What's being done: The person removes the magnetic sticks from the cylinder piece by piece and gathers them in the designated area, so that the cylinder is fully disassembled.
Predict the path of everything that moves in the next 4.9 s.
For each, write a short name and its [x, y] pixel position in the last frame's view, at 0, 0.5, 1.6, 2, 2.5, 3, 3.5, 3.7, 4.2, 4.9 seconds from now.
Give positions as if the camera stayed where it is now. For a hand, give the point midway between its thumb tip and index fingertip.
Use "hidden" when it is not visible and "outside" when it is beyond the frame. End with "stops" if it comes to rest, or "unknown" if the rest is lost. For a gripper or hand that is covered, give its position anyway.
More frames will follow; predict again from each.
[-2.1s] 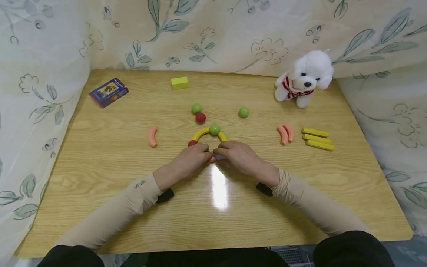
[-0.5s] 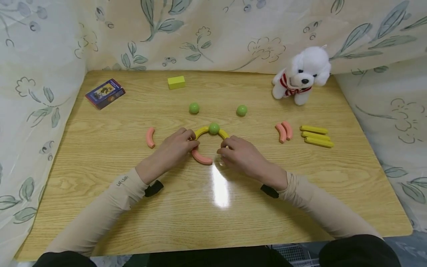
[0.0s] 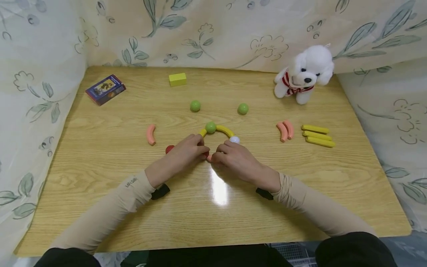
red ball: [169, 150] [169, 150] [169, 150] [169, 150] [169, 150] [136, 233] [150, 223] [194, 173] [259, 97] [258, 96]
red ball: [206, 154] [213, 159] hidden hidden hidden hidden hidden hidden hidden hidden
white ball: [234, 140] [236, 138] [236, 139] [235, 147] [232, 150] [232, 150] [232, 150] [232, 150] [230, 153] [230, 154]
green ball: [211, 128] [209, 130] [212, 128] [221, 126] [228, 125] stops
curved pink magnetic stick: [209, 158] hidden [212, 157] [213, 156] [210, 151] [209, 149] [208, 150] [207, 150] stops
curved yellow magnetic stick: [203, 133] [203, 136] [204, 133] [209, 129] [214, 125] stops
curved yellow magnetic stick: [225, 130] [223, 129] [226, 128] [231, 131] [235, 132] [236, 136] [236, 136] [236, 136] [235, 139] [235, 140]
left hand: [209, 156] [214, 160] [212, 156] [208, 146] [208, 138] stops
right hand: [215, 162] [217, 161] [219, 158] [236, 142] [233, 146] [146, 257] [153, 235] [164, 209] [257, 96] [251, 99]

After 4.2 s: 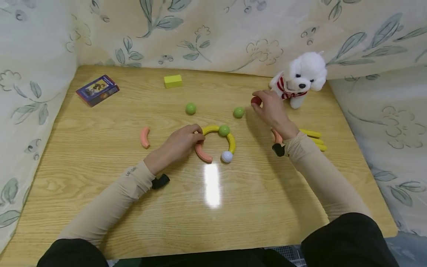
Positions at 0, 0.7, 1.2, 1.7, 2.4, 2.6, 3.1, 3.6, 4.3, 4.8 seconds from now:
red ball: hidden hidden [208, 138] [209, 143] [214, 140] [214, 140] [213, 141] [213, 140] [214, 136] [219, 133]
white ball: [227, 156] [226, 157] [214, 171] [213, 175] [211, 173] [211, 173] [211, 173] [211, 173] [208, 170] [206, 160]
green ball: [223, 131] [225, 131] hidden hidden [235, 161] [235, 161] [236, 160] [235, 158] [230, 158] hidden
curved pink magnetic stick: [202, 154] [201, 153] [199, 152] [203, 151] [184, 136] [179, 137] [167, 139] [155, 141] stops
curved yellow magnetic stick: [210, 129] [210, 129] [219, 137] hidden hidden hidden hidden [223, 141] [226, 141] [228, 138]
curved yellow magnetic stick: [232, 142] [232, 144] [229, 167] [228, 173] [227, 173] [227, 173] [227, 173] [227, 173] [223, 170] [213, 166]
left hand: [202, 141] [203, 141] [204, 141] [203, 150] [181, 138] [163, 135] [153, 133] [181, 137] [212, 172] [209, 163]
right hand: [253, 100] [247, 103] [224, 140] [214, 140] [219, 138] [219, 138] [218, 138] [225, 138] [229, 144] [218, 164]

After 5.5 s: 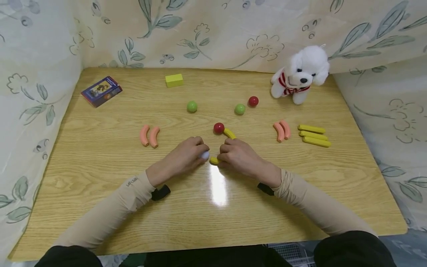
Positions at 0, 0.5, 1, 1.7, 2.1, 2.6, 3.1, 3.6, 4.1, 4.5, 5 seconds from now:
red ball: [219, 128] [220, 128] [220, 128] [210, 140] [207, 146] [198, 131] [182, 91] [181, 97] [163, 124] stops
white ball: [205, 155] [181, 108] stops
green ball: hidden hidden hidden hidden hidden hidden hidden hidden [239, 146] [215, 147] [213, 147]
curved yellow magnetic stick: [230, 134] [232, 134] [232, 134] [224, 137] [220, 141] [221, 143] [224, 142] [224, 142] [225, 140] [204, 162] [203, 164]
curved yellow magnetic stick: [215, 161] [217, 161] [218, 161] [234, 166] [236, 167] [239, 169] [242, 168] [242, 167] [242, 162] [226, 146] [225, 146]
left hand: [207, 154] [181, 108] [180, 107] [201, 138] [211, 146] [200, 130] [180, 93] [179, 95] [193, 116] [211, 144] [214, 148]
right hand: [220, 163] [222, 164] [223, 163] [229, 139] [224, 142] [227, 143] [230, 142] [230, 141] [246, 162] [233, 151] [227, 148]

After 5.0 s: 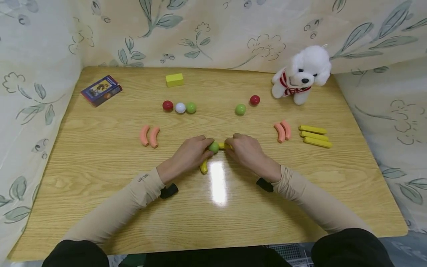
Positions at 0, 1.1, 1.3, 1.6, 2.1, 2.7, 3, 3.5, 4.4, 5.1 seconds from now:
curved yellow magnetic stick: [204, 165] [205, 150] [205, 149] [205, 149] [203, 150] [205, 150] [187, 139] [133, 134] [134, 138] [134, 138]
curved yellow magnetic stick: [225, 146] hidden hidden hidden hidden hidden hidden hidden [231, 155] [221, 152]
left hand: [214, 149] [204, 154] [203, 153] [202, 152] [200, 153] [201, 153] [184, 140] [132, 137] [171, 135] [212, 155]

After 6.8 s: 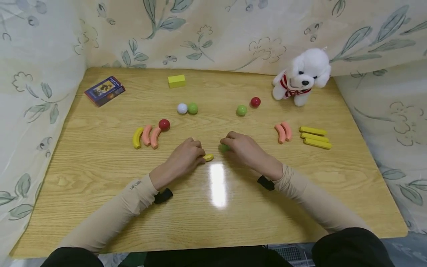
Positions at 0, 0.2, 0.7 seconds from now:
green ball: [224, 147] [228, 131] hidden
right hand: [224, 147] [227, 132] unknown

